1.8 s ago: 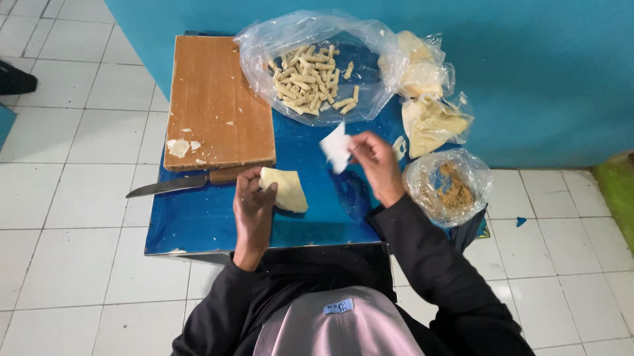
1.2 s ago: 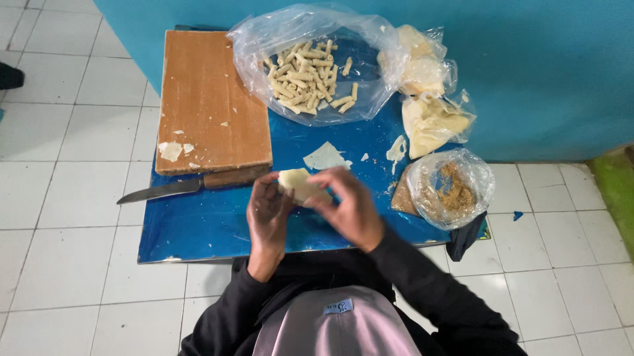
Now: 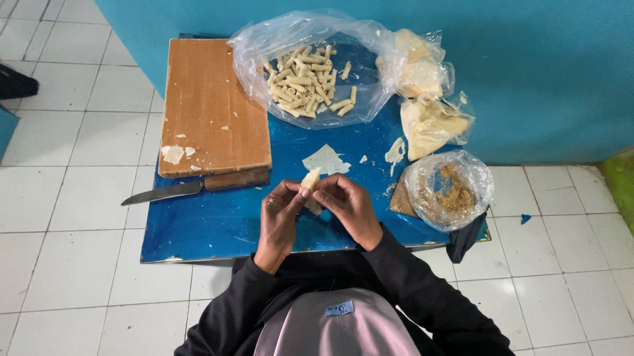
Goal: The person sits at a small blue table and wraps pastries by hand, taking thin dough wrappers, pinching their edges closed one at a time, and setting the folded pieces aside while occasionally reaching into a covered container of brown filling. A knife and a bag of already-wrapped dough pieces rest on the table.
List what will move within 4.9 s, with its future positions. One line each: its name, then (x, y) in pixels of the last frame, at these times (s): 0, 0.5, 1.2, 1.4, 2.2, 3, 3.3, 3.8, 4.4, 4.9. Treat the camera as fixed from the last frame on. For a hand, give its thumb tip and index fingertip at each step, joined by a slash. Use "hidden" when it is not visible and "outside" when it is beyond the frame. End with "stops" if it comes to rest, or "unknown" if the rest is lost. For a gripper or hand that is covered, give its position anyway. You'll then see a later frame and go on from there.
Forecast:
stack of thin dough wrappers: (312, 189) (313, 182) (314, 191) (312, 192) (307, 190) (304, 186) (290, 184) (266, 174) (261, 189) (261, 189)
thin dough wrapper: hidden hidden hidden hidden hidden (328, 181) (341, 157) (324, 161) stops
left hand: (306, 192)/(308, 191) (312, 192)/(311, 194) (307, 189)/(308, 190) (303, 187)/(307, 192) (315, 197)/(307, 186) (293, 184)/(296, 181) (277, 187)/(277, 178) (284, 194)/(286, 168) (327, 198)/(322, 170) (328, 199)/(330, 174)
right hand: (319, 194)/(318, 191) (317, 190)/(323, 184) (325, 187)/(323, 188) (325, 188)/(320, 188) (318, 201)/(318, 199) (339, 180)/(339, 180) (356, 156)/(357, 155) (332, 180)/(329, 170) (444, 131)/(424, 121) (440, 125)/(425, 120)

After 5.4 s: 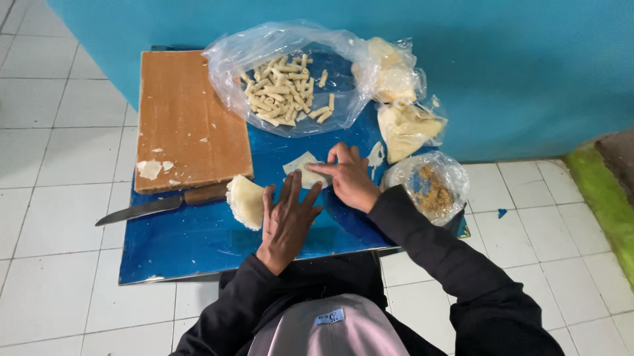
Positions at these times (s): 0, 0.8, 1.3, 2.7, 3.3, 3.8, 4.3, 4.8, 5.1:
left hand: (319, 209)/(319, 182) (325, 209)/(322, 183) (321, 206)/(319, 181) (298, 185)/(284, 172) (294, 178)/(291, 166) (299, 183)/(293, 170) (307, 190)/(308, 172) (307, 176)/(305, 175) (307, 169)/(302, 167)
right hand: (340, 178)/(309, 169) (343, 158)/(318, 145) (351, 163)/(334, 156) (309, 179)/(304, 175) (338, 193)/(329, 184) (331, 178)/(329, 171) (326, 186)/(316, 175) (314, 182)/(316, 174) (310, 172)/(315, 169)

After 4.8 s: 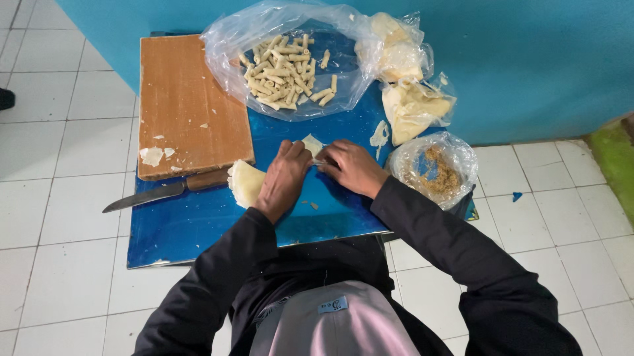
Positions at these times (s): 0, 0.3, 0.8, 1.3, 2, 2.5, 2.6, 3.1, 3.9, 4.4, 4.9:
thin dough wrapper: (313, 149) (312, 151) (311, 147) (313, 147) (312, 147) (311, 144) (307, 144) (306, 142) (324, 126) (326, 136) (324, 141)
left hand: (312, 162)/(310, 160) (311, 155)/(307, 153) (301, 150)/(306, 149) (308, 154)/(308, 150) (309, 153)/(307, 149) (307, 145)/(306, 143) (304, 151)/(302, 137) (306, 154)/(295, 137) (309, 150)/(300, 139) (314, 147)/(307, 132) (336, 149)/(324, 137)
right hand: (319, 168)/(321, 160) (315, 158)/(320, 154) (315, 162)/(317, 156) (313, 160)/(317, 155) (315, 156)/(318, 150) (330, 158)/(318, 146) (328, 157)/(316, 144) (308, 140)/(309, 135) (324, 124)/(324, 114) (329, 133)/(328, 128) (335, 145)/(332, 138)

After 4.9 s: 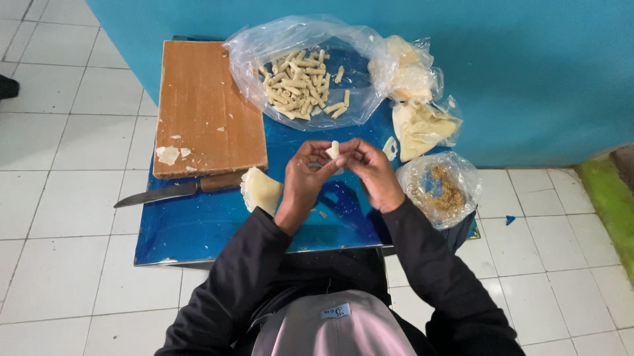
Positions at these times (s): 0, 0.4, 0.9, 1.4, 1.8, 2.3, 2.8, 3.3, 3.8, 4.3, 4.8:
thin dough wrapper: (324, 162) (324, 162) (324, 162) (324, 162) (324, 162) (324, 162) (324, 162) (320, 174) (313, 175) (321, 174) (324, 173)
thin dough wrapper: (334, 151) (339, 159) (334, 158) (323, 152) (318, 159) hidden hidden hidden hidden hidden hidden
left hand: (343, 160)/(331, 147) (337, 161)/(331, 158) (335, 161)/(337, 157) (328, 158)/(327, 156) (323, 162)/(321, 156) (306, 160)/(297, 142) (300, 154)/(298, 153) (294, 171)/(298, 168) (306, 175)/(304, 162) (312, 193)/(311, 177) (305, 188)/(311, 176)
right hand: (342, 156)/(340, 149) (349, 161)/(342, 158) (347, 159)/(344, 161) (334, 164)/(337, 150) (333, 163)/(326, 155) (365, 92)/(363, 75) (432, 193)/(419, 188) (422, 196)/(420, 191) (309, 178)/(319, 178) (344, 197)/(314, 176) (352, 190)/(338, 174)

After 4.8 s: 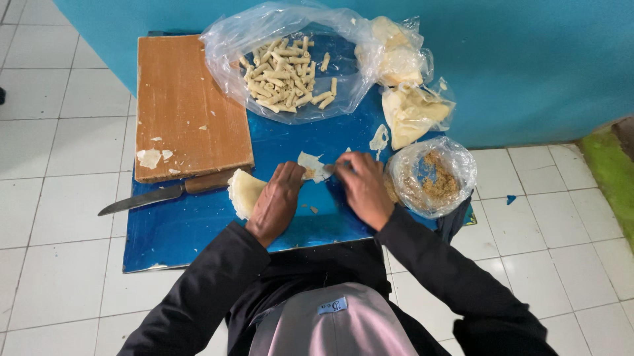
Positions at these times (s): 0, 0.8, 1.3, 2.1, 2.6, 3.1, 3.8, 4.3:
stack of thin dough wrappers: (244, 193) (244, 193) (244, 193) (244, 193) (244, 193) (244, 193) (260, 196) (277, 179)
thin dough wrapper: (313, 168) (312, 169) (307, 166) (305, 163) (306, 161) (301, 154) (299, 145) hidden
left hand: (298, 183)/(303, 171) (303, 177)/(304, 172) (301, 166)/(301, 164) (300, 169)/(300, 161) (304, 165)/(303, 162) (287, 156)/(290, 147) (254, 195)/(241, 194) (268, 179)/(269, 185)
right hand: (347, 182)/(331, 167) (323, 183)/(314, 169) (312, 166)/(312, 164) (311, 171)/(314, 164) (312, 168)/(314, 160) (327, 166)/(307, 150) (308, 143)/(300, 135) (278, 185)/(288, 168)

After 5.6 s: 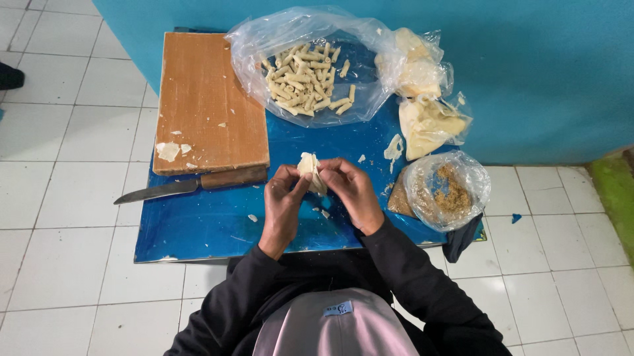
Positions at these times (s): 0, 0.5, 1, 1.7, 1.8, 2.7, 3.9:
stack of thin dough wrappers: (310, 173) (280, 176) (298, 170) (297, 183) (291, 185) (259, 190) (259, 190)
thin dough wrapper: hidden (338, 142) (333, 161) hidden hidden hidden hidden
left hand: (309, 175)/(307, 178) (269, 176)/(269, 178) (294, 176)/(296, 179) (299, 181)/(283, 187) (288, 189)/(273, 180) (325, 202)/(319, 175) (320, 199)/(319, 176)
right hand: (326, 175)/(320, 170) (346, 149)/(349, 146) (309, 184)/(311, 171) (338, 169)/(337, 168) (349, 158)/(349, 158) (365, 169)/(353, 160) (442, 118)/(430, 113)

